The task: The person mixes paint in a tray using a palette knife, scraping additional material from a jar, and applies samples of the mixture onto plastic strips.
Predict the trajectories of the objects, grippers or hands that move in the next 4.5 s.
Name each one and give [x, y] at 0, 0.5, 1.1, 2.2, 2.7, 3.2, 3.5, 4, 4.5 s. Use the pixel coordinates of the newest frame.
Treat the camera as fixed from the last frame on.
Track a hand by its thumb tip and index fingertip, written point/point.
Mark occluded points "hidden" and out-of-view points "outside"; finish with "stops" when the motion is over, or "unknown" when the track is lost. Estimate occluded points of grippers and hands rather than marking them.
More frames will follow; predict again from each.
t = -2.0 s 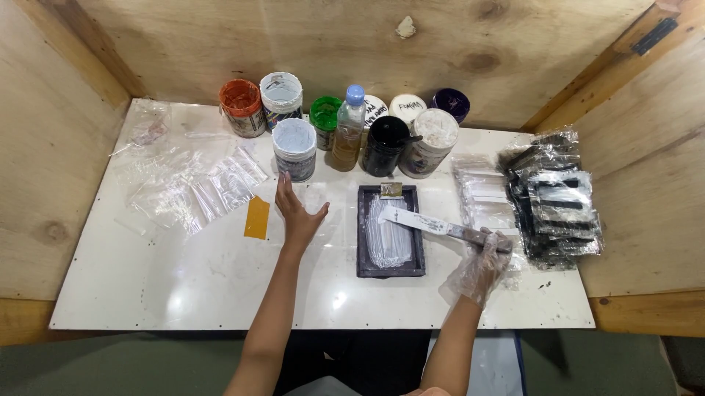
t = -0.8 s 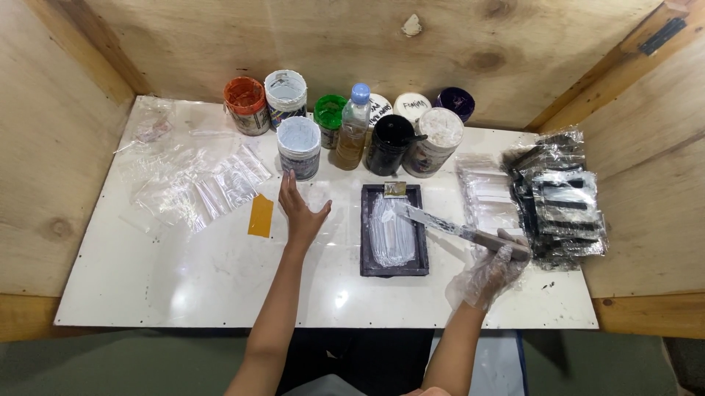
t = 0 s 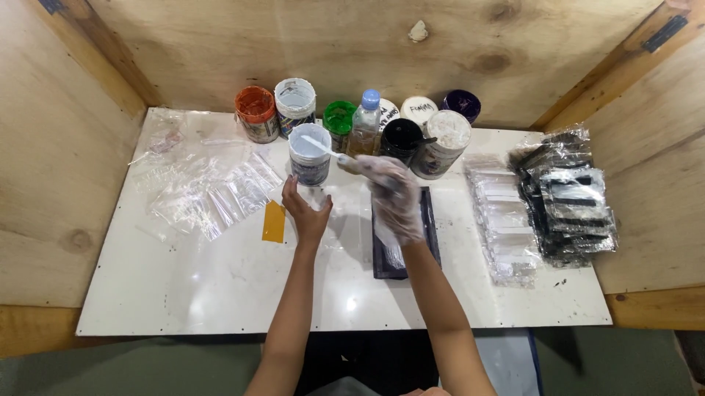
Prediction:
palette knife: [339, 158] [321, 144] [316, 152] [313, 145] stops
small yellow squeegee: [400, 188] [400, 188] [400, 188] [404, 192] [400, 203] [401, 236] [402, 242] [403, 211] [407, 253]
left hand: [329, 197]/[296, 175] [333, 200]/[302, 179] [333, 199]/[301, 178] [376, 243]/[378, 211] [383, 252]/[379, 213] stops
right hand: [358, 179]/[368, 171] [315, 142]/[313, 130] [318, 161]/[320, 138] [403, 188]/[402, 181] [406, 206]/[400, 200] [407, 242]/[402, 237] [402, 245]/[400, 238] [409, 216]/[404, 212] [412, 252]/[416, 256]

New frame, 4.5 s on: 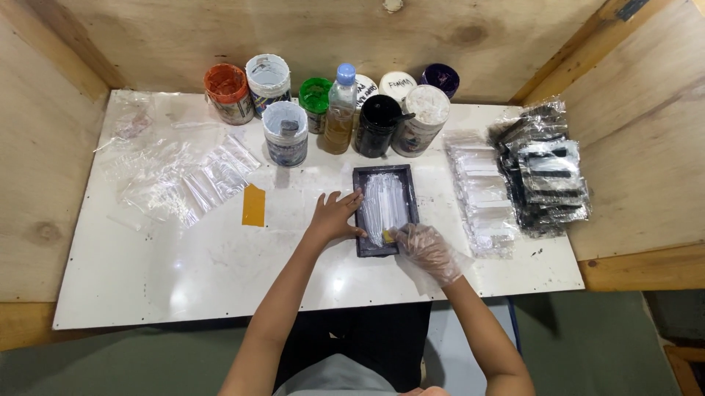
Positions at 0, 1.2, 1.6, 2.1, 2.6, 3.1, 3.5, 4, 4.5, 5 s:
small yellow squeegee: [390, 235] [383, 232] [389, 213] [383, 187] [386, 218] [391, 239] [389, 181] [380, 170] stops
right hand: [394, 234]/[399, 238] [390, 237]/[393, 235] [389, 219]/[381, 220] [390, 191]/[386, 185] [396, 225]/[389, 220] [404, 242]/[397, 238] [387, 187]/[383, 180] [386, 168]/[380, 161] [404, 211]/[412, 191] [404, 210]/[410, 202]

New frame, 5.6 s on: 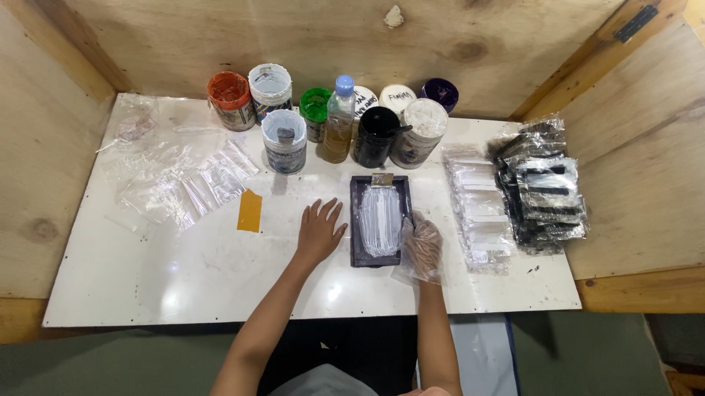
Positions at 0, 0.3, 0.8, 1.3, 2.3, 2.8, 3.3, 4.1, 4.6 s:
dark tray-like screen printing frame: [380, 221] [381, 219] [388, 217] [429, 219] [356, 214] [356, 214] [355, 216] [351, 212] [351, 212]
small yellow squeegee: [382, 179] [382, 179] [390, 176] [440, 179] [357, 173] [357, 174] [357, 175] [359, 181] [353, 215]
left hand: [346, 224]/[340, 205] [348, 225]/[345, 208] [348, 224]/[346, 207] [347, 225]/[345, 207] [330, 210]/[327, 205] [331, 212]/[325, 206] [322, 217]/[327, 206] stops
right hand: [403, 222]/[409, 214] [399, 221]/[406, 217] [408, 221]/[410, 213] [444, 225]/[448, 221] [376, 215]/[386, 206] [374, 215]/[389, 205] [381, 212]/[386, 208] [360, 183]/[357, 180] [356, 228]/[351, 213]

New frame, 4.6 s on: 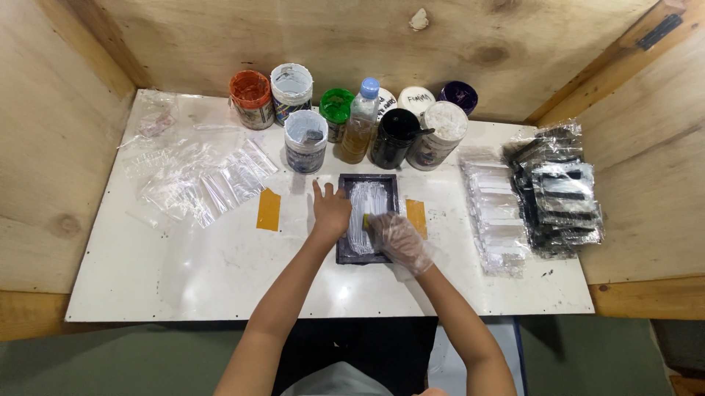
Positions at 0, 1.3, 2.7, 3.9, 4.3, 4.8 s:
small yellow squeegee: [368, 221] [367, 213] [366, 177] stops
right hand: [371, 234]/[367, 219] [369, 229]/[367, 216] [367, 177]/[362, 172] [392, 234]/[399, 230] [391, 230]/[395, 234] [379, 223]/[391, 236]

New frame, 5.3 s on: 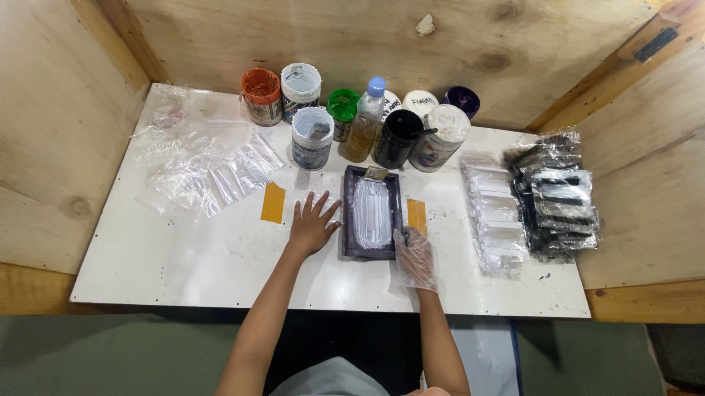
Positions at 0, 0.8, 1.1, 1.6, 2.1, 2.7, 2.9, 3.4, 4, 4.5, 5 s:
dark tray-like screen printing frame: [371, 213] [434, 212] [445, 214] [457, 217] [451, 217] [413, 214] [377, 213] [345, 217] stops
small yellow squeegee: [377, 174] [447, 172] [460, 175] [472, 179] [466, 178] [425, 173] [384, 171] [349, 176] [347, 176] [347, 176] [343, 171]
left hand: [340, 221]/[339, 204] [346, 224]/[341, 204] [377, 245]/[377, 222] [409, 252]/[405, 228] [410, 251]/[405, 226] [371, 227]/[377, 208] [349, 217]/[347, 206] [322, 222]/[314, 211] [320, 223]/[314, 209] [314, 224]/[318, 212] [309, 220]/[318, 204]
right hand: [392, 231]/[396, 229] [458, 234]/[459, 233] [474, 234]/[472, 239] [479, 243]/[481, 243] [481, 235]/[476, 242] [434, 235]/[438, 234] [403, 231]/[404, 231] [367, 236]/[373, 233] [361, 242]/[374, 227] [374, 225]/[381, 215] [350, 174]/[346, 160]

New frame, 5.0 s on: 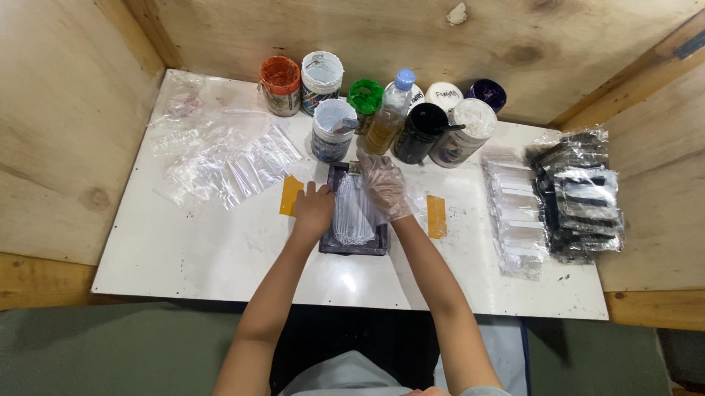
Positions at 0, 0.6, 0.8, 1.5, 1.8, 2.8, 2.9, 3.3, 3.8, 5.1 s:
small yellow squeegee: [357, 167] [355, 191] [354, 205] [355, 192] [356, 198] [357, 185] [351, 179] [348, 211] [365, 187] [352, 200]
right hand: [363, 170]/[360, 156] [370, 186]/[364, 180] [374, 206]/[372, 191] [363, 199]/[366, 193] [363, 210]/[360, 197] [360, 187]/[367, 190] [358, 183]/[360, 183] [349, 217]/[351, 219] [367, 191]/[372, 193] [354, 209]/[354, 202]

